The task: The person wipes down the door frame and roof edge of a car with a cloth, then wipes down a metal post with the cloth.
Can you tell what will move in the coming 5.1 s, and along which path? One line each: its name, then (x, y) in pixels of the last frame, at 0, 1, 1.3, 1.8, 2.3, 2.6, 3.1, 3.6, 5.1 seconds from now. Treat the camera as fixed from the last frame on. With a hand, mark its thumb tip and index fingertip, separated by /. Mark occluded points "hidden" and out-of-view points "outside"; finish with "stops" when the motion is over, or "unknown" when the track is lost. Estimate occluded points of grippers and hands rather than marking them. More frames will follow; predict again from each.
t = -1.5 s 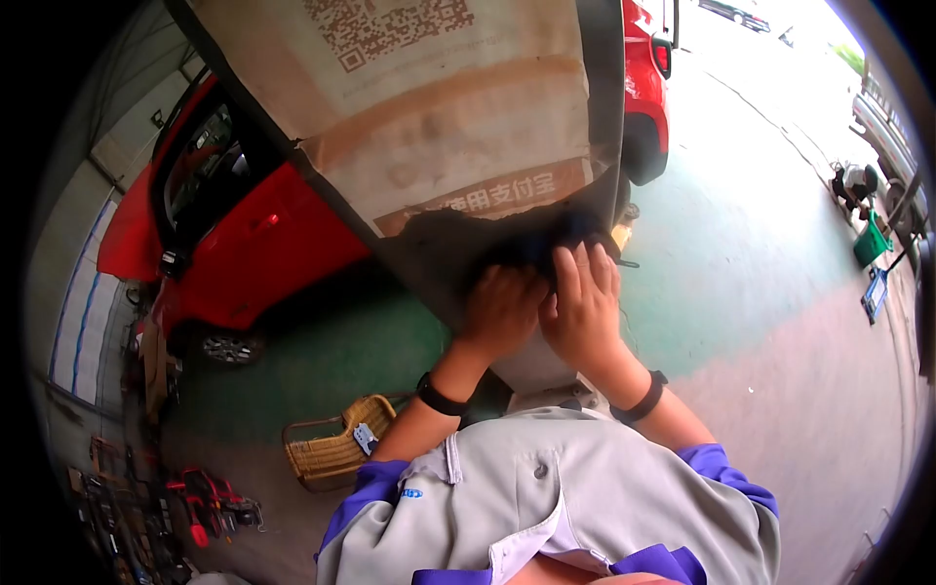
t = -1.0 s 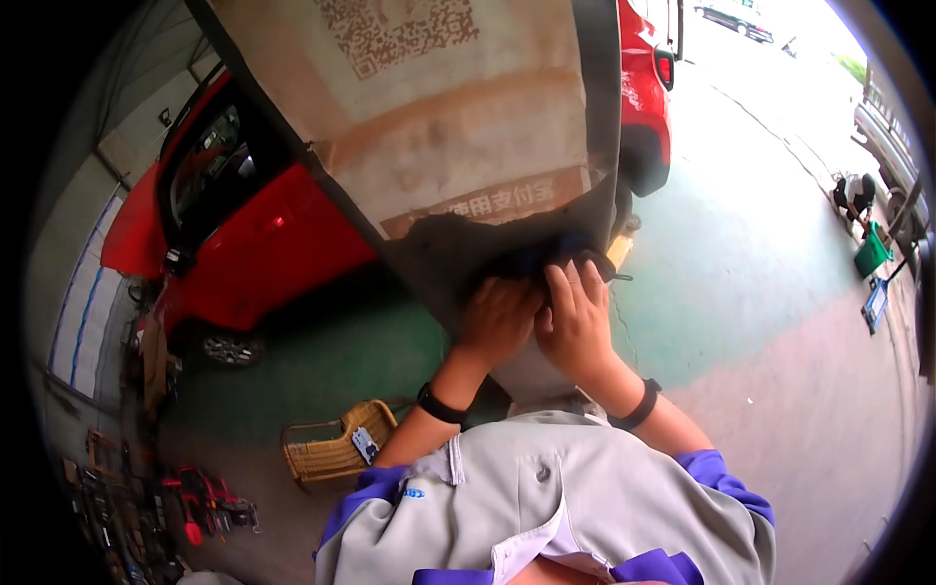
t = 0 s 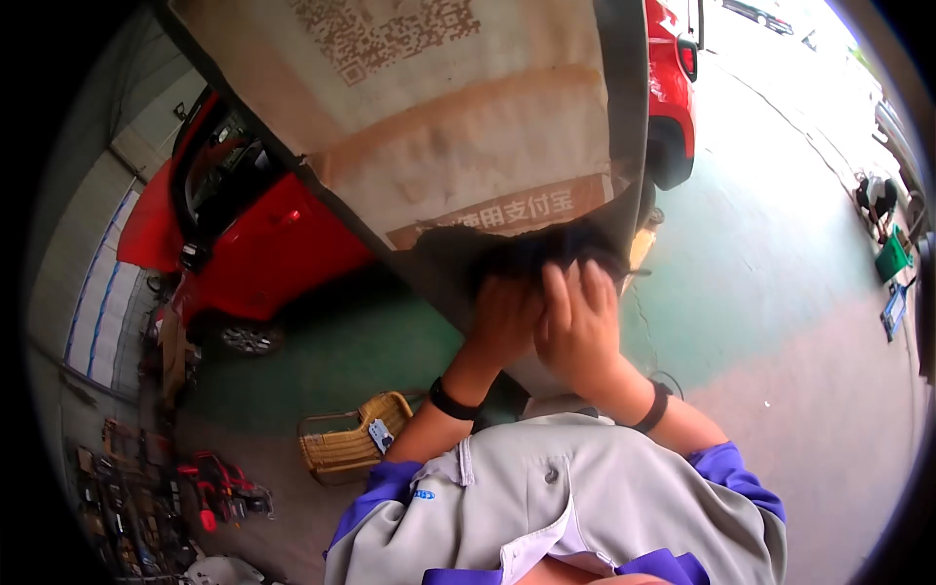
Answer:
dark blue cloth: (547, 252) (583, 248) (600, 234) (643, 321) (634, 316) (563, 316) (428, 233) (549, 105) hidden
left hand: (548, 302)/(540, 280) (587, 301)/(598, 274) (603, 291)/(613, 262) (619, 318)/(630, 305) (581, 316)/(581, 301) (496, 299)/(497, 280) (424, 266)/(346, 207) (604, 201)/(631, 105) unknown
right hand: (544, 310)/(549, 261) (588, 301)/(613, 255) (610, 273)/(637, 234) (670, 299)/(685, 276) (679, 278)/(703, 259) (617, 266)/(641, 237) (530, 212)/(532, 173) (610, 208)/(653, 141) unknown

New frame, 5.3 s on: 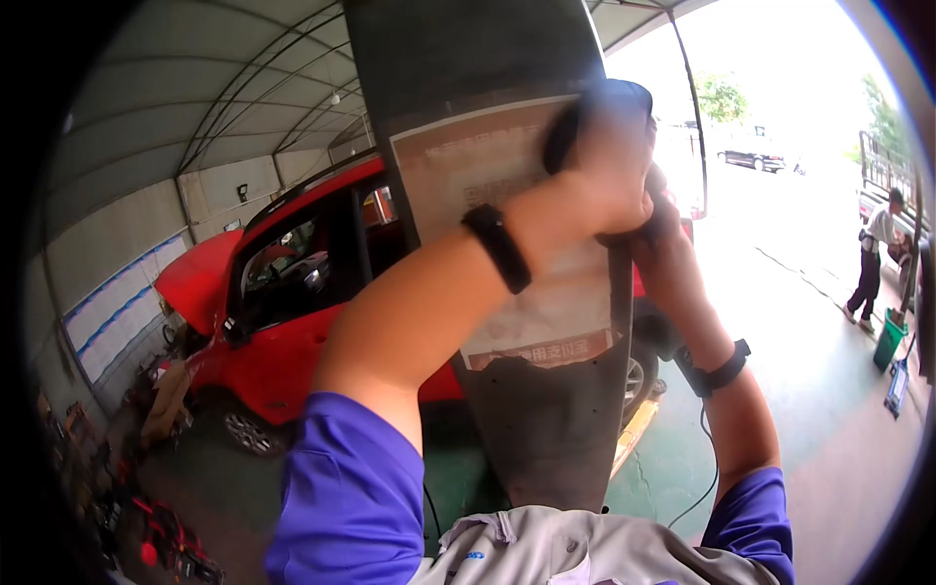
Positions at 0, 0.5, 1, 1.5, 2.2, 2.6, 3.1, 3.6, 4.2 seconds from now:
dark blue cloth: (611, 135) (662, 244) (624, 401) (616, 380) (605, 448) (566, 413) (525, 411) (512, 436) (504, 435)
left hand: (646, 191)/(645, 124) (661, 255)/(667, 192) (620, 436)/(633, 408) (605, 418)/(613, 381) (593, 473)/(610, 446) (545, 432)/(535, 398) (518, 436)/(514, 410) (497, 462)/(504, 439) (485, 451)/(483, 430)
right hand: (637, 237)/(658, 194) (660, 315)/(685, 270) (612, 442)/(626, 416) (633, 405)/(650, 368) (621, 469)/(626, 448) (599, 434)/(597, 397) (542, 428)/(532, 411) (539, 460)/(530, 436) (512, 450)/(510, 429)

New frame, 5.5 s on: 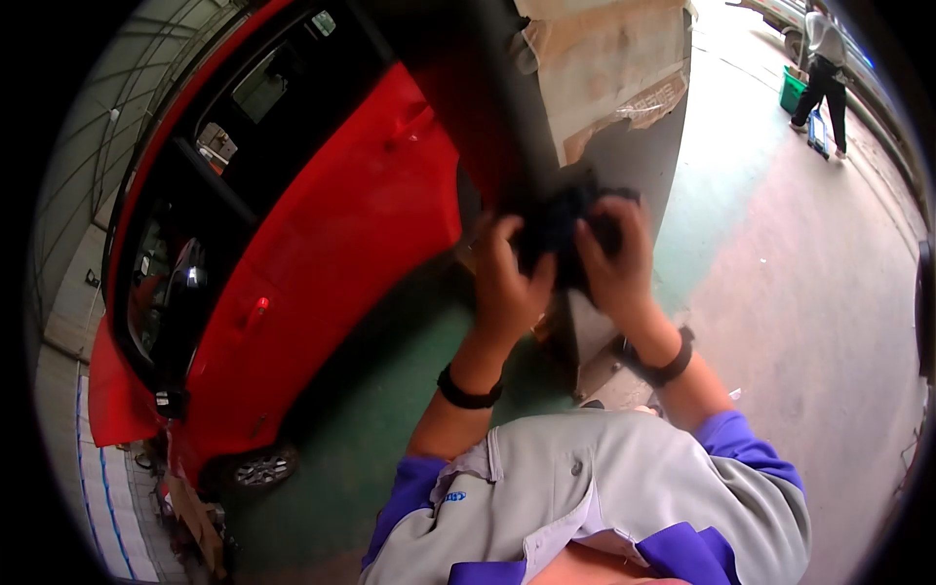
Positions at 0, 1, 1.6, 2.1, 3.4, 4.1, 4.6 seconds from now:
dark blue cloth: (559, 228) (547, 194) (555, 208) (560, 231) (627, 168) (594, 178) (644, 144)
left hand: (544, 252)/(515, 218) (530, 210)/(501, 186) (539, 207)/(502, 193) (548, 230)/(518, 231) (637, 231)/(643, 183) (618, 241)/(610, 213) (654, 186)/(660, 152)
right hand: (580, 224)/(596, 208) (565, 196)/(562, 190) (558, 213)/(558, 196) (590, 254)/(571, 224) (646, 183)/(637, 141) (627, 205)/(603, 183) (663, 165)/(652, 131)

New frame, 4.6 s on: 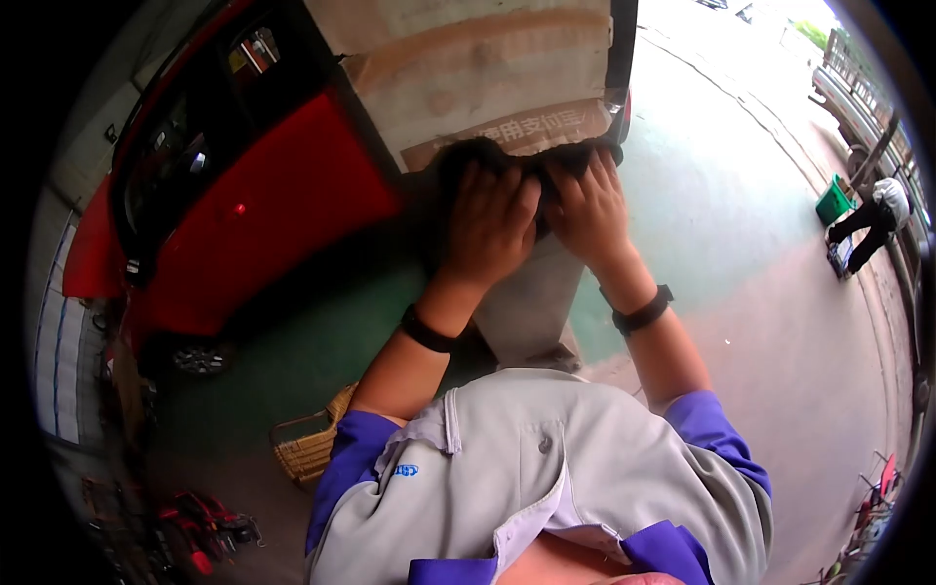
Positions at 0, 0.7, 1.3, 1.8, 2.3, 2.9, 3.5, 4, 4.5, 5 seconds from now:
dark blue cloth: (529, 167) (612, 222) (526, 170) (590, 171) (588, 167) (585, 158) (593, 159) (588, 191) (588, 148) (575, 245)
left hand: (528, 211)/(533, 178) (609, 240)/(622, 226) (546, 219)/(535, 183) (600, 214)/(605, 188) (576, 218)/(580, 175) (583, 203)/(587, 161) (582, 196)/(589, 158) (574, 233)/(583, 194) (565, 209)/(573, 170) (562, 271)/(580, 243)
right hand: (555, 194)/(545, 156) (616, 234)/(631, 220) (544, 205)/(543, 168) (593, 207)/(604, 180) (585, 212)/(601, 159) (584, 204)/(587, 161) (595, 201)/(608, 148) (584, 235)/(593, 191) (582, 177)/(608, 130) (589, 253)/(604, 215)

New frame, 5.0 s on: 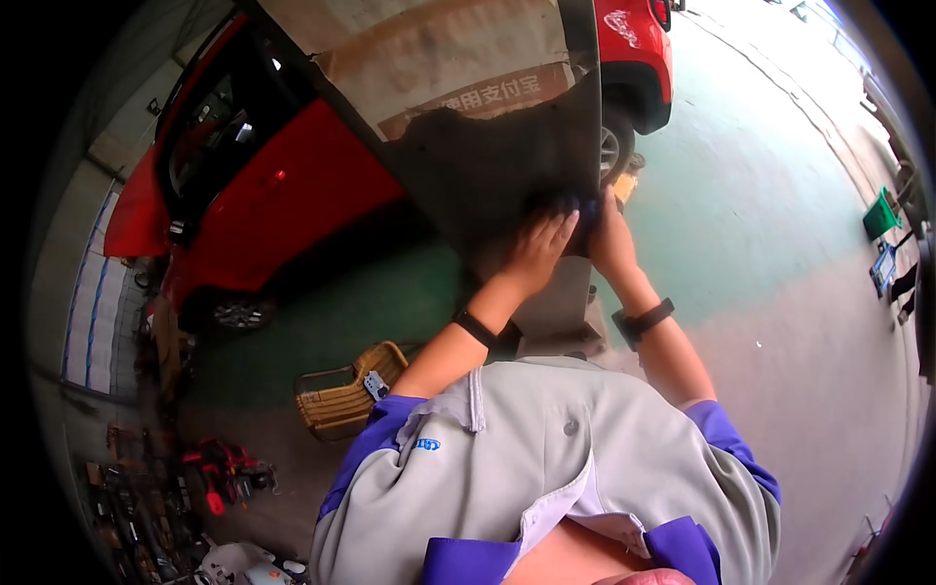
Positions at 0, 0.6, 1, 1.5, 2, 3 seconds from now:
dark blue cloth: (573, 215) (554, 266) (496, 236) (483, 194) (516, 232) (505, 211)
left hand: (556, 239)/(573, 212) (487, 252)/(487, 251) (419, 229)/(422, 216) (474, 224)/(472, 193) (503, 252)/(510, 244) (505, 224)/(512, 209)
right hand: (592, 225)/(609, 188) (610, 228)/(624, 222) (559, 205)/(567, 187) (499, 200)/(489, 187) (529, 249)/(515, 238) (526, 225)/(523, 211)

